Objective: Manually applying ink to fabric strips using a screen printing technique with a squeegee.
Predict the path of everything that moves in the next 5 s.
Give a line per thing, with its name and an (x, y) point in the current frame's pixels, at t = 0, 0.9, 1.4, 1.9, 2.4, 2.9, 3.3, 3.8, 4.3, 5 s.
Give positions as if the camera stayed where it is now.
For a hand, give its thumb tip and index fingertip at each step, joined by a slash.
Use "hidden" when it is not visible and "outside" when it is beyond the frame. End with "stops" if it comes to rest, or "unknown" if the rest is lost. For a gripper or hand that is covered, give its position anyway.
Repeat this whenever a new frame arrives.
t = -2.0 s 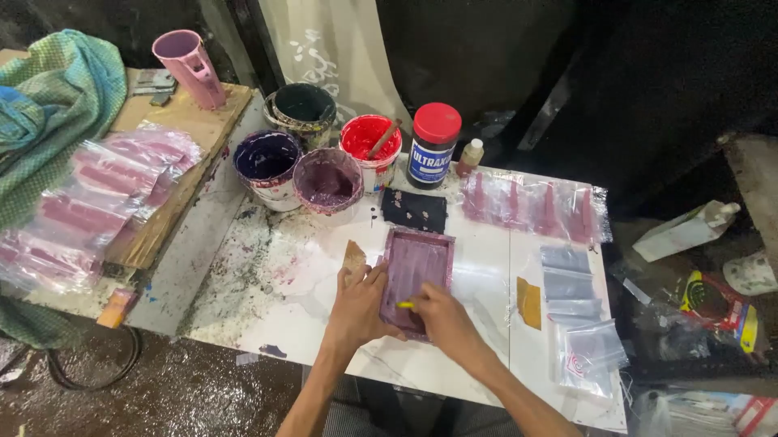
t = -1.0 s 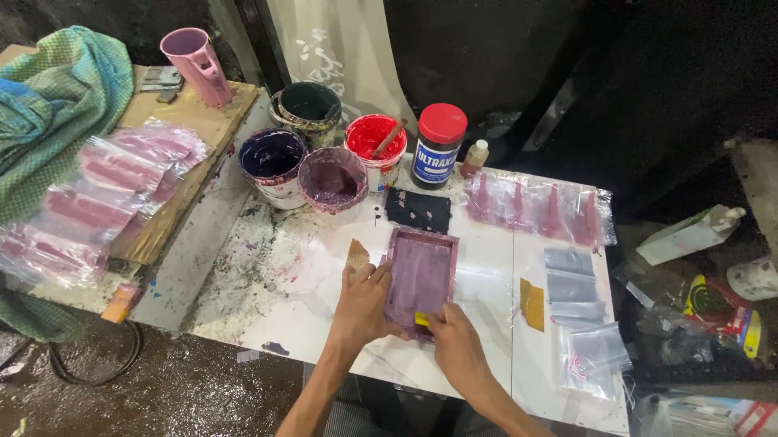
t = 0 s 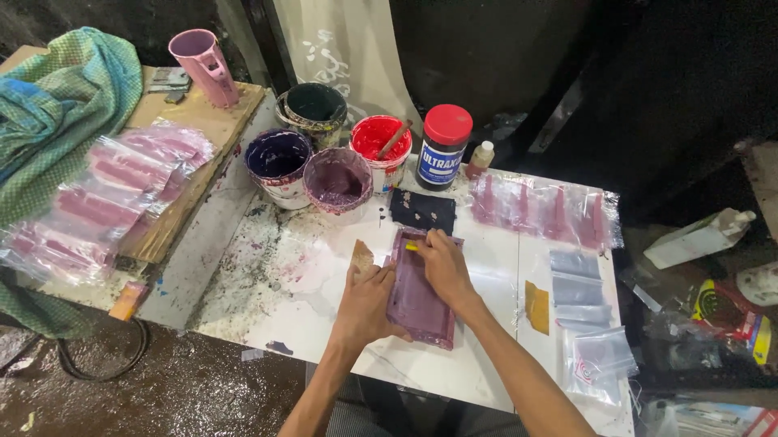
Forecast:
small yellow squeegee: (413, 246) (426, 242) (415, 310) (429, 245) (417, 304) (425, 241) (421, 251) (413, 320) (417, 329) (433, 241)
right hand: (420, 249)/(416, 249) (432, 244)/(431, 250) (424, 319)/(421, 320) (435, 250)/(430, 248) (417, 324)/(417, 303) (432, 245)/(427, 245) (430, 252)/(425, 257) (430, 329)/(418, 317) (428, 338)/(416, 324) (437, 243)/(433, 240)

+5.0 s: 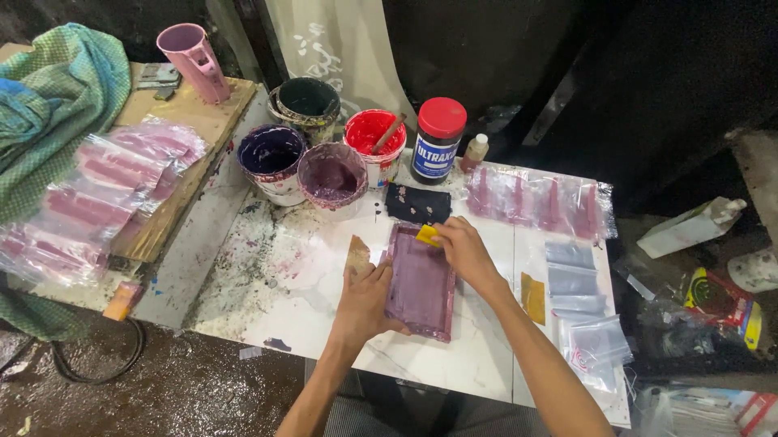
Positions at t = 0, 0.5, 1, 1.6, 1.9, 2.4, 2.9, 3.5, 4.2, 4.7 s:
purple ink-stained printing screen frame: (423, 279) (422, 279) (421, 280) (417, 278) (416, 278) (417, 278) (416, 278) (416, 279) (417, 279) (448, 284)
left hand: (403, 334)/(392, 276) (406, 335)/(393, 273) (405, 311)/(389, 258) (350, 280)/(368, 274) (351, 281)/(368, 273) (351, 286)/(369, 277) (354, 283)/(369, 277) (358, 279)/(369, 278) (360, 275)/(370, 279) (347, 281)/(363, 287)
right hand: (434, 238)/(429, 235) (426, 234)/(425, 227) (462, 249)/(455, 241) (443, 301)/(455, 278) (442, 303)/(454, 278) (445, 304)/(456, 281) (444, 306)/(456, 281) (444, 306)/(455, 280) (445, 304)/(456, 280) (477, 304)/(486, 282)

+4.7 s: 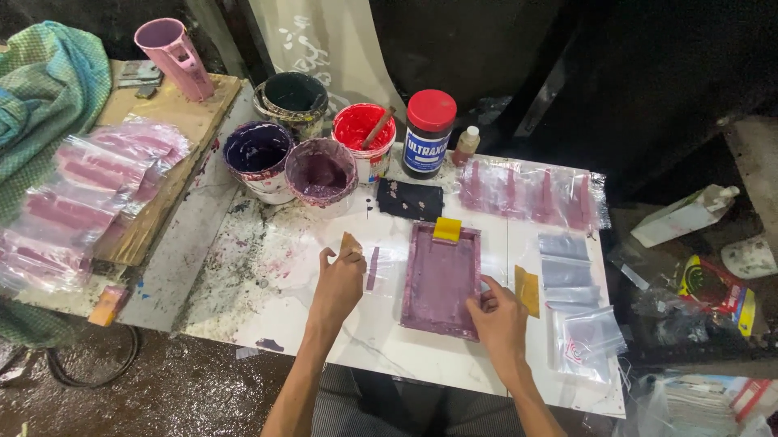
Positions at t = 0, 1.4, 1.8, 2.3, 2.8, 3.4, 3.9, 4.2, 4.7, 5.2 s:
small yellow squeegee: (447, 229) (447, 229) (447, 229) (447, 229) (447, 229) (447, 229) (447, 229) (447, 229) (447, 229) (479, 236)
purple ink-stained printing screen frame: (441, 279) (450, 285) (450, 284) (450, 284) (450, 285) (450, 284) (452, 284) (451, 285) (455, 285) (459, 284)
left hand: (340, 279)/(357, 284) (340, 279)/(356, 281) (341, 278)/(357, 278) (342, 276)/(357, 282) (347, 272)/(361, 281) (403, 291)/(418, 268) (422, 337)/(423, 276) (423, 337)/(423, 276) (420, 341)/(423, 284) (422, 339)/(423, 283)
right hand: (471, 299)/(480, 276) (484, 306)/(488, 283) (484, 306)/(488, 282) (484, 307)/(488, 284) (483, 307)/(489, 283) (486, 302)/(493, 281) (485, 303)/(491, 280) (484, 302)/(491, 281) (484, 249)/(481, 236) (461, 239)/(456, 237)

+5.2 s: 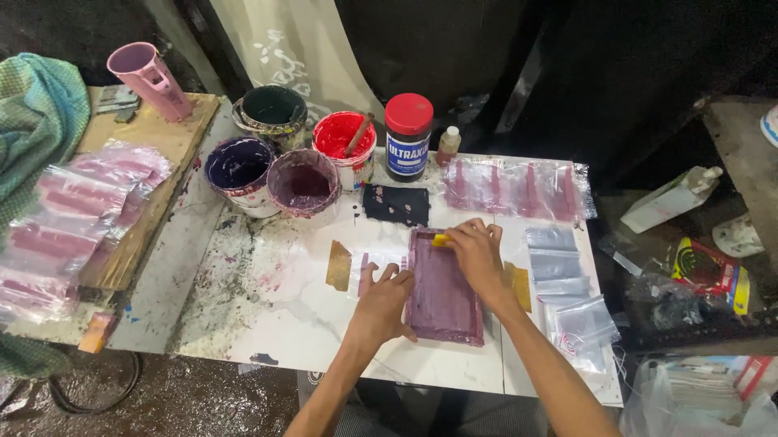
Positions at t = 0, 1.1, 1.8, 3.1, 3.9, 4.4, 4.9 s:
small yellow squeegee: (441, 240) (443, 249) (446, 244) (438, 308) (436, 244) (438, 311) (444, 250)
right hand: (448, 239)/(443, 238) (450, 252)/(447, 251) (455, 246)/(453, 247) (454, 314)/(440, 311) (443, 246)/(437, 247) (454, 318)/(441, 311) (451, 254)/(449, 255)

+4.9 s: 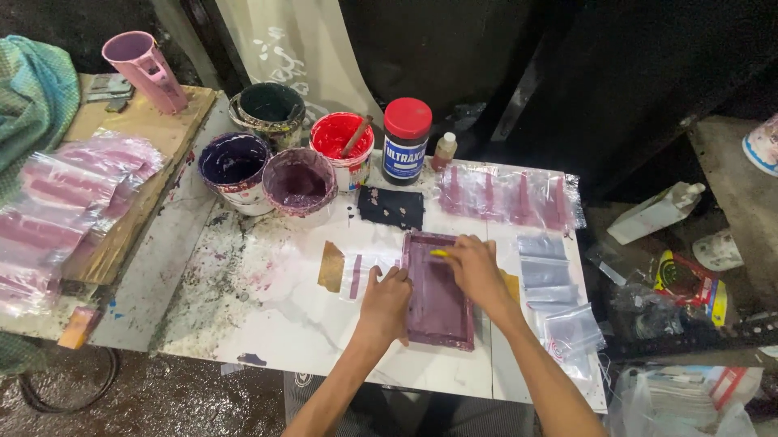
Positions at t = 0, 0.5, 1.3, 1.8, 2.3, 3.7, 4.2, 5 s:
small yellow squeegee: (439, 254) (432, 284) (426, 247) (418, 262) (423, 328) (436, 325) (438, 255) (434, 318)
right hand: (446, 259)/(443, 260) (440, 286)/(442, 297) (431, 252)/(427, 252) (424, 265)/(423, 270) (437, 331)/(425, 328) (450, 326)/(440, 331) (442, 257)/(440, 258) (451, 322)/(439, 319)

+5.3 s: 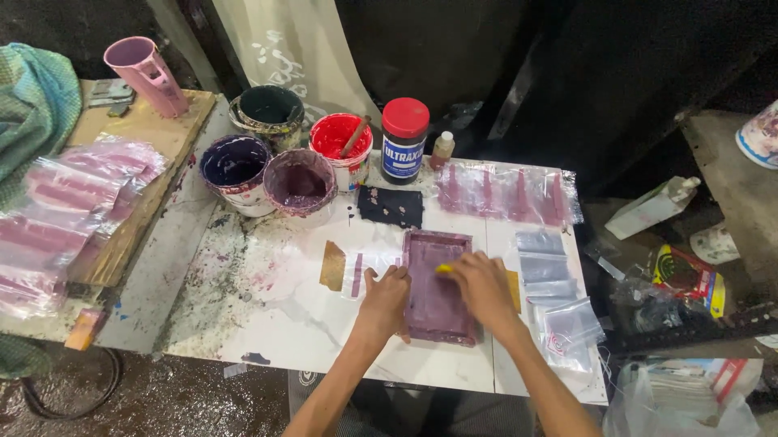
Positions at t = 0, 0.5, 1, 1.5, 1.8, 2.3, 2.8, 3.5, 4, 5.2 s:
small yellow squeegee: (445, 268) (437, 255) (436, 315) (432, 241) (431, 278) (439, 295) (439, 250) (439, 300) (434, 252) (439, 242)
right hand: (451, 275)/(447, 275) (441, 256)/(439, 262) (447, 324)/(438, 323) (437, 241)/(433, 248) (438, 280)/(434, 285) (448, 298)/(441, 303) (445, 249)/(440, 254) (447, 304)/(439, 308) (440, 254)/(436, 258) (442, 245)/(440, 245)

